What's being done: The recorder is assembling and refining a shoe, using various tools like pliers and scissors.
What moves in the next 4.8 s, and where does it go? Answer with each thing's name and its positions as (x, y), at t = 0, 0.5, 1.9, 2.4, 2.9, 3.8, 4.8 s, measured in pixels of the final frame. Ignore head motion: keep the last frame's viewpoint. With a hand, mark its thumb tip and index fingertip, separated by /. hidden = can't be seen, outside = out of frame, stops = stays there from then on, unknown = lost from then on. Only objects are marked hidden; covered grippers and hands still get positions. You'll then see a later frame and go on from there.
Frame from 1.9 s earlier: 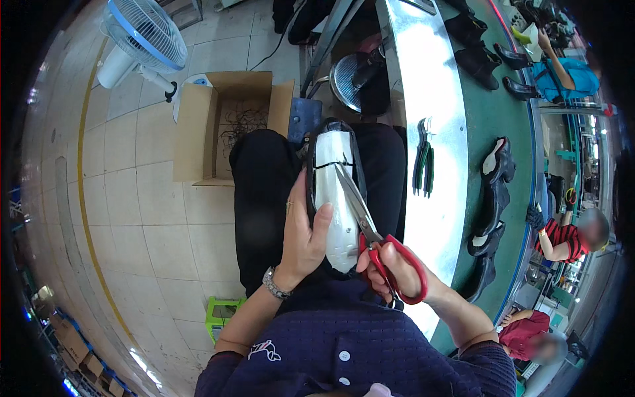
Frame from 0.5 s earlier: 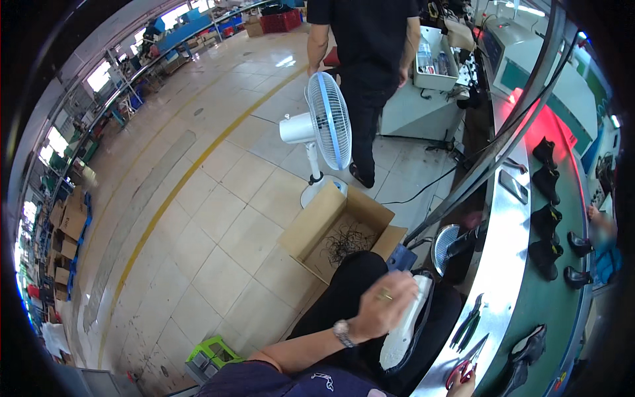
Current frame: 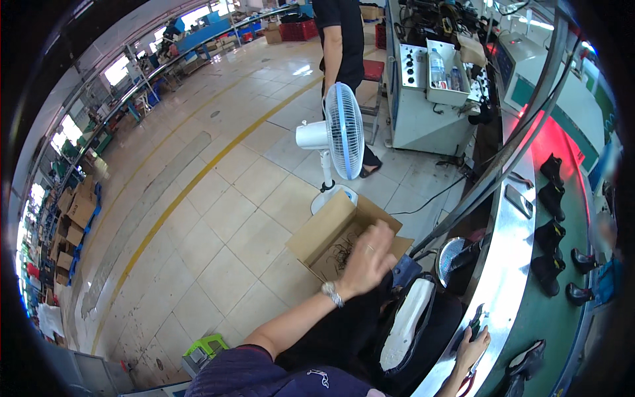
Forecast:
black ankle boot with white insole: (409, 324) (456, 305) (453, 304) (451, 303) (448, 299) (446, 294) (446, 287)
green-handled lasting pliers: (474, 326) (490, 329) (480, 324) (483, 315) (499, 302) (479, 296) (461, 287)
left hand: (390, 261)/(390, 238) (457, 313)/(466, 297) (440, 323)/(468, 288) (443, 324)/(464, 301) (447, 320)/(464, 297) (452, 313)/(462, 298) (436, 302)/(452, 285)
right hand: (471, 332)/(488, 327) (479, 336)/(478, 332) (459, 338)/(475, 313) (473, 344)/(485, 316) (483, 316)/(500, 298) (471, 320)/(489, 296) (456, 316)/(476, 285)

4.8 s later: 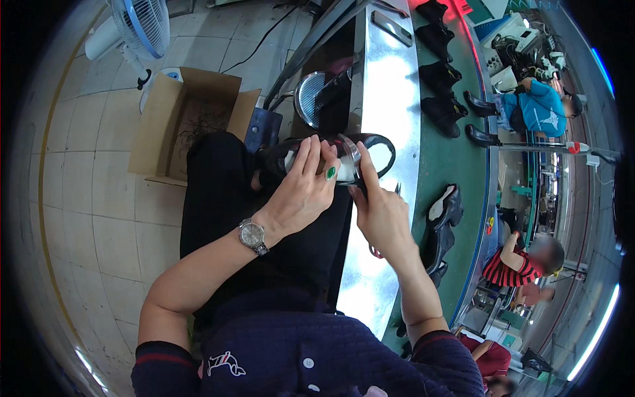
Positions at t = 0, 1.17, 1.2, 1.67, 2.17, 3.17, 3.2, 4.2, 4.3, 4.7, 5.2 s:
black ankle boot with white insole: (327, 161) (325, 168) (321, 170) (260, 194) (266, 207) (280, 195) (278, 195) (283, 200) (282, 202) (278, 201) (279, 197)
green-handled lasting pliers: (355, 167) (342, 168) (349, 164) (313, 228) (290, 229) (296, 222) (299, 220) (292, 214) (296, 150) (289, 151) (281, 174)
left hand: (320, 176)/(333, 149) (297, 181)/(307, 132) (296, 185)/(310, 130) (247, 198)/(230, 181) (241, 212)/(237, 222) (292, 256)/(254, 189) (291, 256)/(254, 189) (274, 187)/(273, 161) (276, 190)/(274, 163) (275, 187)/(274, 155) (277, 201)/(272, 158)
right hand: (355, 189)/(371, 144) (339, 190)/(348, 146) (348, 187)/(359, 145) (307, 253)/(308, 207) (298, 249)/(278, 199) (320, 247)/(277, 202) (320, 246)/(276, 201) (330, 229)/(272, 193) (314, 193)/(259, 147) (307, 171)/(270, 130) (299, 192)/(266, 142)

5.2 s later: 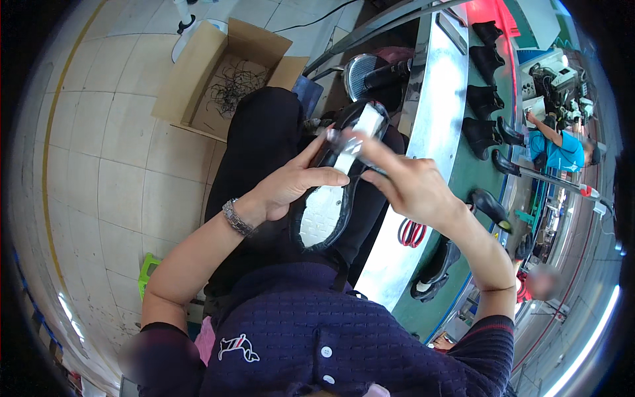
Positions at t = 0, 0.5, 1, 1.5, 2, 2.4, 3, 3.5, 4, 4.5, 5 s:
black ankle boot with white insole: (339, 177) (339, 175) (347, 171) (342, 173) (342, 172) (339, 176) (341, 174) (338, 165) (333, 171) (351, 148) (375, 150)
green-handled lasting pliers: (362, 157) (362, 198) (363, 207) (351, 177) (335, 204) (348, 203) (357, 227) (320, 255) (359, 174) (420, 180) (412, 187)
left hand: (344, 181)/(332, 136) (315, 171)/(322, 145) (325, 178)/(327, 148) (333, 191)/(322, 145) (332, 207)/(323, 140) (315, 210)/(319, 151) (313, 192)/(315, 156) (325, 233)/(326, 188) (341, 193)/(331, 145) (338, 213)/(336, 115) (380, 225)/(396, 170)
right hand: (370, 177)/(360, 124) (385, 212)/(354, 174) (392, 207)/(336, 203) (367, 200)/(343, 154) (353, 218)/(327, 178) (372, 215)/(340, 179) (374, 239)/(337, 211) (348, 244)/(291, 243) (362, 191)/(352, 138) (406, 190)/(425, 175) (363, 252)/(370, 201)

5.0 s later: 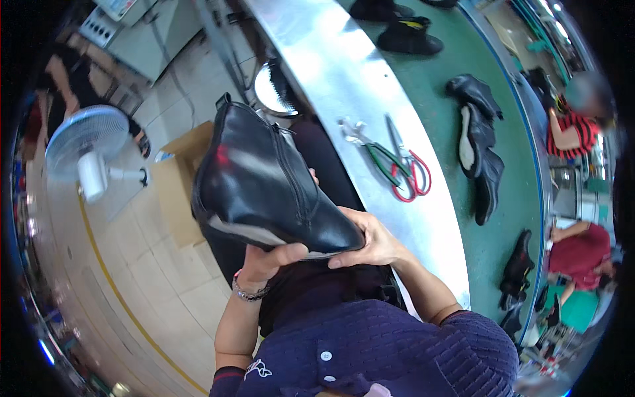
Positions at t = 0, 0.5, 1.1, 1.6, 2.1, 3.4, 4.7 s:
black ankle boot with white insole: (268, 189) (461, 74) (455, 67) stops
black ankle boot with white insole: (409, 38) (409, 38) (407, 35) (394, 69) (252, 200) (273, 212) (279, 206)
green-handled lasting pliers: (375, 154) (375, 154) (375, 154) (375, 154) (361, 135) (293, 163) (278, 147)
left hand: (310, 250)/(295, 187) (311, 213)/(288, 155) (307, 203)/(301, 171) (311, 194)/(284, 131) (278, 261)/(229, 197) (237, 161)/(238, 143) (228, 154)/(232, 142)
right hand: (333, 270)/(316, 218) (465, 88)/(474, 89) (391, 30)/(405, 25) (440, 13)/(451, 47) (348, 138)/(355, 114) (282, 178)/(273, 157) (289, 165)/(259, 128)

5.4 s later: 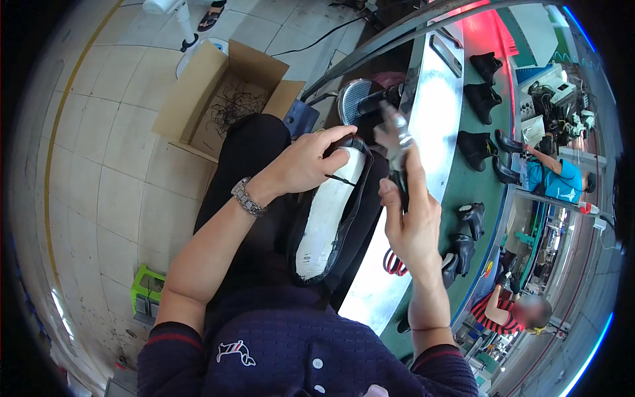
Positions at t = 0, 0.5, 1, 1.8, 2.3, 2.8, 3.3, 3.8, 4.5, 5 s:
black ankle boot with white insole: (327, 210) (323, 209) (303, 198) (312, 198) (309, 195) (305, 190) (320, 200) (368, 171) (354, 161) (363, 166)
red-handled scissors: (395, 258) (395, 258) (404, 250) (350, 254) (389, 259) (398, 248) stops
green-handled lasting pliers: (397, 159) (416, 197) (402, 205) (402, 205) (402, 205) (402, 205) (409, 187) (411, 248) (416, 214) (413, 210)
thin black band: (341, 180) (334, 178) (327, 164) (330, 165) (322, 145) (262, 48) hidden hidden hidden hidden
left hand: (344, 152)/(351, 128) (326, 202)/(310, 150) (298, 204)/(270, 214) (329, 198)/(312, 151) (327, 163)/(325, 162) (262, 68)/(263, 49) (354, 198)/(367, 177) (396, 171)/(406, 162) (406, 155)/(391, 148) (365, 194)/(406, 158)
right hand: (381, 185)/(397, 134) (404, 204)/(425, 191) (393, 262)/(403, 263) (369, 261)/(329, 278) (372, 255)/(383, 259) (396, 243)/(409, 241) (387, 189)/(404, 188) (400, 250)/(399, 225) (411, 209)/(405, 185) (396, 219)/(409, 188)

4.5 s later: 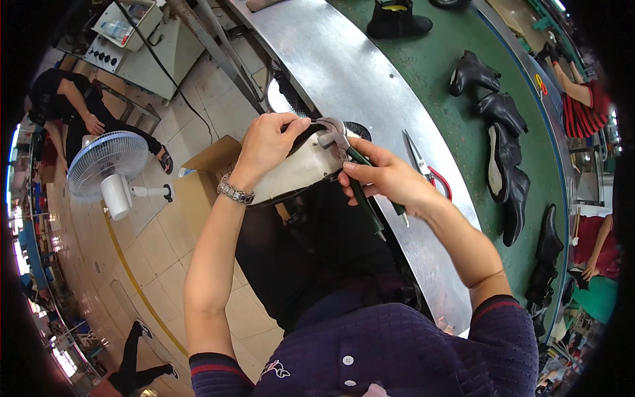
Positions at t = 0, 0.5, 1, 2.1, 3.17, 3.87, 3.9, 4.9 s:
black ankle boot with white insole: (298, 167) (304, 164) (302, 160) (286, 165) (282, 160) (307, 161) (307, 161) (301, 173)
green-handled lasting pliers: (355, 167) (352, 164) (344, 138) (308, 120) (265, 153) (390, 114) (393, 105) (338, 165)
left hand: (308, 126)/(300, 131) (320, 186)/(302, 134) (315, 172)/(300, 145) (297, 170)/(281, 150) (273, 185)/(247, 158) (343, 173)/(329, 126) (343, 175)/(330, 129) (331, 194)/(315, 184)
right hand: (347, 167)/(336, 144) (356, 182)/(341, 143) (367, 152)/(343, 115) (325, 138)/(309, 89) (294, 164)/(262, 119) (391, 134)/(389, 92) (386, 129)/(387, 86) (349, 175)/(347, 125)

